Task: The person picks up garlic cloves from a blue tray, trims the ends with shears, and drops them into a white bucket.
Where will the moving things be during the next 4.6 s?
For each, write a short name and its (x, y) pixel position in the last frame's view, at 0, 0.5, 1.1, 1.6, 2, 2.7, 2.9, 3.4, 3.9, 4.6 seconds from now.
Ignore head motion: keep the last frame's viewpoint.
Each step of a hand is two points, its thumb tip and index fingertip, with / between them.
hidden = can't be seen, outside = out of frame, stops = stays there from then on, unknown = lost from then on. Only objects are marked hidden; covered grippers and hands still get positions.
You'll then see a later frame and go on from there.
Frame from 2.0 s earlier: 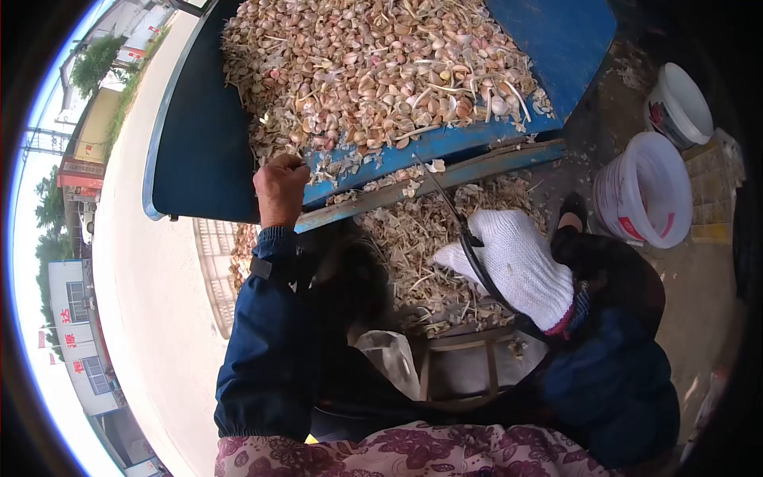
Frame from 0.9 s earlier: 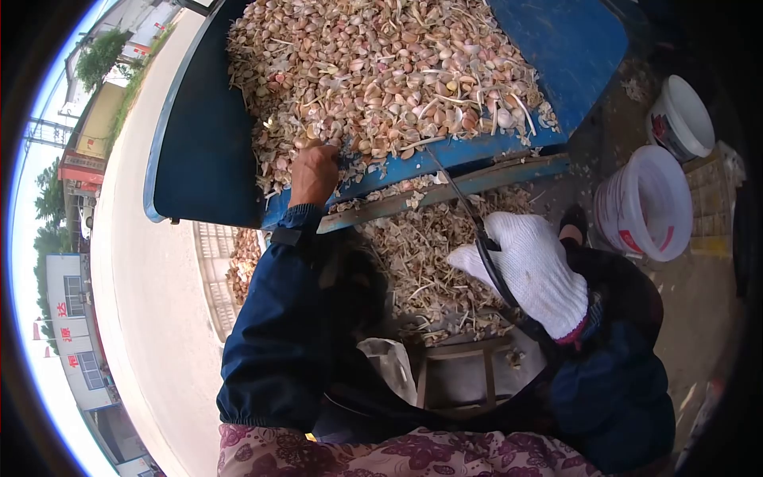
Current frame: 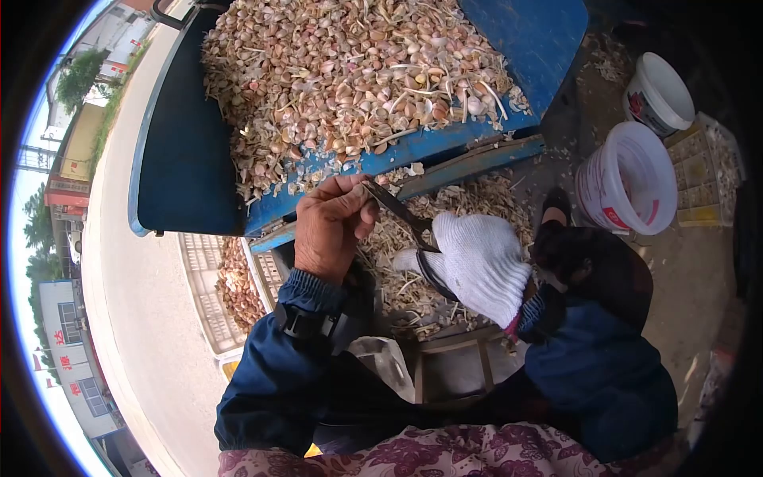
dark metal shears: (418, 227) (434, 236) (439, 234) (440, 214) (442, 212) (407, 220) (414, 220) (434, 227) (438, 229) (421, 224)
garlic clove: hidden hidden hidden hidden hidden (347, 174) (359, 178) (364, 195) hidden hidden
left hand: (360, 187)/(370, 181) (314, 140)/(317, 140) (335, 144)/(334, 136) (274, 152)/(276, 155) (302, 150)/(291, 150) (341, 182)/(347, 166) (354, 186)/(355, 169) (358, 202)/(363, 191) (306, 144)/(308, 136) (348, 171)/(348, 159)
right hand: (403, 265)/(449, 246) (408, 245)/(443, 289) (415, 252)/(442, 270) (422, 220)/(445, 263) (421, 235)/(445, 257) (395, 271)/(447, 240) (399, 265)/(445, 244) (415, 232)/(428, 267) (414, 250)/(436, 270) (402, 267)/(450, 252)

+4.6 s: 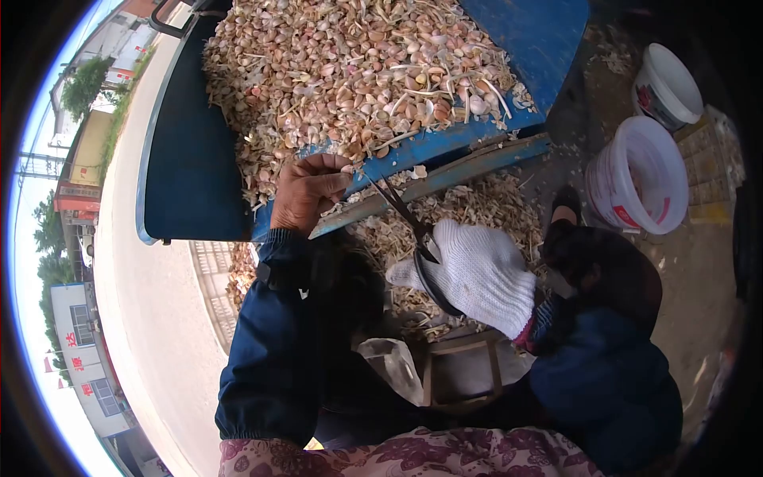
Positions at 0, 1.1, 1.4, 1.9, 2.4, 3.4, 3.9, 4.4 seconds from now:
dark metal shears: (421, 231) (429, 264) (441, 237) (452, 235) (482, 233) (496, 223) (501, 219) (502, 215)
garlic clove: (348, 169) (384, 246) hidden hidden hidden hidden hidden hidden
left hand: (348, 178)/(348, 165) (387, 257)/(381, 247) (229, 264)/(217, 258) (361, 196)/(323, 158) (372, 175)/(371, 167) (363, 174)/(358, 171) (365, 152)/(346, 151) (358, 164)/(346, 162)
right hand: (401, 276)/(451, 259) (402, 283)/(437, 288) (414, 256)/(456, 268) (421, 258)/(449, 262) (447, 260)/(494, 260) (468, 251)/(502, 252) (475, 246)/(513, 249) (471, 242)/(508, 250)

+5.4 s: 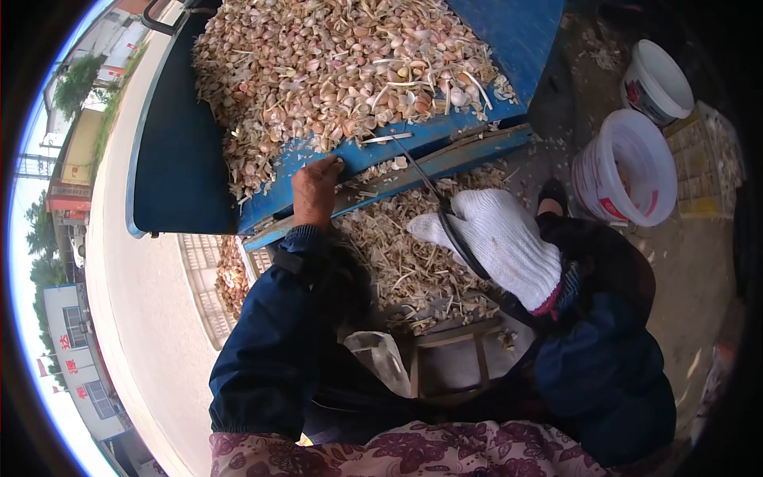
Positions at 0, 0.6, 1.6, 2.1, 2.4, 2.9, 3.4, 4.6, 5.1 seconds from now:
dark metal shears: (445, 206) (433, 213) (418, 219) (426, 223) (423, 233) (432, 233) (439, 227) (441, 230) (423, 225)
garlic clove: (339, 163) (341, 160) (365, 177) (370, 187) (364, 196) (363, 208) hidden hidden hidden
garlic clove: hidden hidden hidden hidden hidden hidden hidden (320, 154) (342, 180)
left hand: (339, 163)/(335, 157) (343, 159)/(345, 153) (372, 191)/(365, 174) (384, 205)/(365, 190) (371, 212)/(360, 186) (368, 219)/(364, 207) (328, 141)/(325, 137) (316, 153)/(325, 153) (342, 190)/(345, 168)
right hand: (422, 230)/(458, 233) (414, 239)/(459, 238) (410, 256)/(453, 238) (414, 261)/(461, 237) (410, 271)/(457, 250) (399, 250)/(439, 269) (409, 237)/(444, 268) (411, 251)/(460, 259) (402, 273)/(455, 244)

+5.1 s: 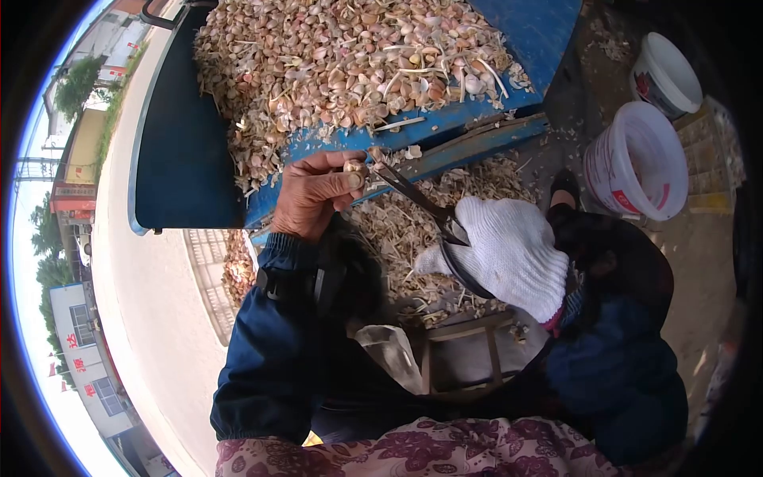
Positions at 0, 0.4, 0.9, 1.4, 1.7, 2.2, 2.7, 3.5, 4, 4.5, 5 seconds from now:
dark metal shears: (442, 217) (444, 219) (455, 234) (474, 221) (479, 211) (480, 210) (488, 209) (464, 210) (453, 212) (459, 221) (458, 211)
garlic clove: (355, 169) (368, 177) (410, 211) (380, 198) hidden hidden hidden hidden hidden hidden hidden
garlic clove: hidden hidden hidden hidden hidden hidden hidden (353, 151) (376, 178) (360, 203) hidden
left hand: (355, 180)/(358, 156) (373, 193)/(366, 167) (416, 232)/(411, 207) (379, 210)/(382, 186) (324, 133)/(327, 144) (349, 121)/(347, 119) (332, 124)/(324, 150) (364, 157)/(356, 148) (387, 195)/(379, 176) (370, 216)/(367, 199) (190, 293)/(186, 289)
right hand: (421, 268)/(476, 237) (432, 270)/(482, 234) (431, 268)/(480, 246) (460, 246)/(483, 237) (453, 243)/(481, 237) (482, 226)/(498, 230) (476, 235)/(499, 235) (437, 253)/(489, 235) (435, 261)/(489, 227) (420, 254)/(470, 253) (420, 236)/(467, 232)

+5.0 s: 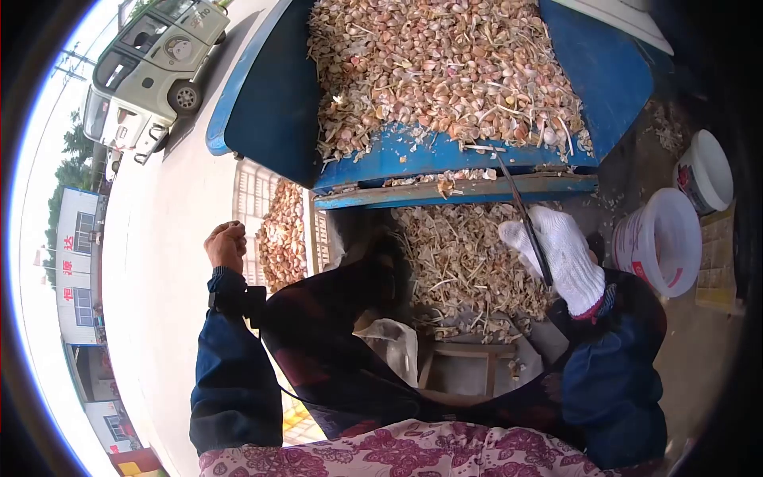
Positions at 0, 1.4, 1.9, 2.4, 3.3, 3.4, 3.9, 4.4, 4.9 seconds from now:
dark metal shears: (527, 223) (533, 215) (524, 209) (507, 208) (510, 232) (525, 226) (516, 227) (509, 217) (510, 230)
garlic clove: hidden hidden hidden (430, 156) (455, 188) (457, 192) hidden hidden hidden
garlic clove: hidden hidden hidden hidden hidden hidden (434, 147) (469, 180) (474, 194)
left hand: (241, 227)/(238, 222) (356, 143)/(356, 132) (407, 137)/(405, 129) (439, 169)/(429, 153) (468, 202)/(467, 186) (467, 206)/(467, 193) (437, 152)/(441, 136) (479, 190)/(481, 186) (486, 217)/(483, 210)
right hand: (499, 231)/(526, 244) (512, 225)/(535, 236) (495, 225)/(532, 235) (484, 237)/(524, 230) (484, 238)/(504, 265) (501, 224)/(510, 262) (493, 246)/(520, 257) (487, 265)/(531, 232) (497, 266)/(535, 248)

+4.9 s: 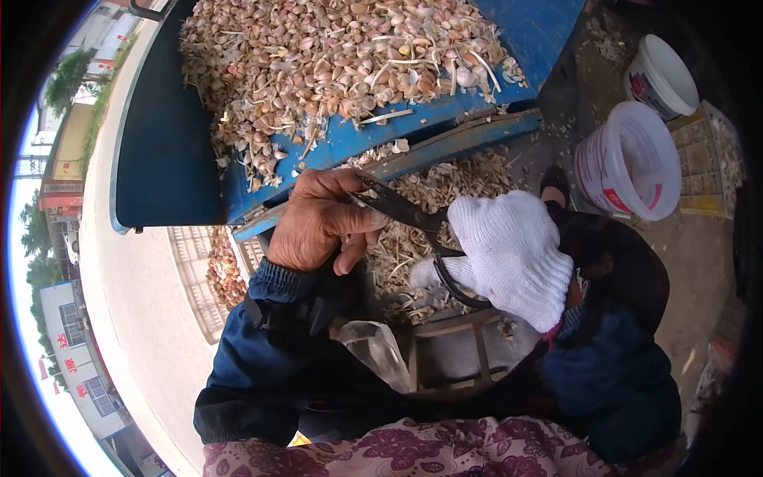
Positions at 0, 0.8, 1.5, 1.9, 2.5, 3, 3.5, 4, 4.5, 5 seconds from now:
dark metal shears: (429, 223) (436, 237) (440, 257) (454, 238) (462, 231) (455, 226) (450, 215) (414, 209) (418, 207) (425, 224)
garlic clove: (362, 196) (373, 206) (378, 218) (356, 205) hidden hidden hidden hidden hidden hidden
garlic clove: hidden hidden hidden hidden hidden hidden hidden (338, 161) (364, 167) (381, 184)
left hand: (385, 223)/(383, 210) (388, 233)/(390, 215) (401, 233)/(391, 232) (370, 213)/(372, 204) (310, 128)/(312, 131) (325, 126)/(323, 126) (331, 135)/(324, 131) (332, 170)/(335, 156) (355, 176)/(359, 158) (374, 191)/(381, 179)
right hand: (422, 277)/(471, 235) (428, 298)/(478, 245) (415, 293)/(464, 270) (425, 256)/(463, 286) (434, 249)/(484, 267) (431, 251)/(481, 257) (416, 241)/(455, 253) (387, 247)/(443, 235) (394, 257)/(449, 228) (403, 244)/(433, 237)

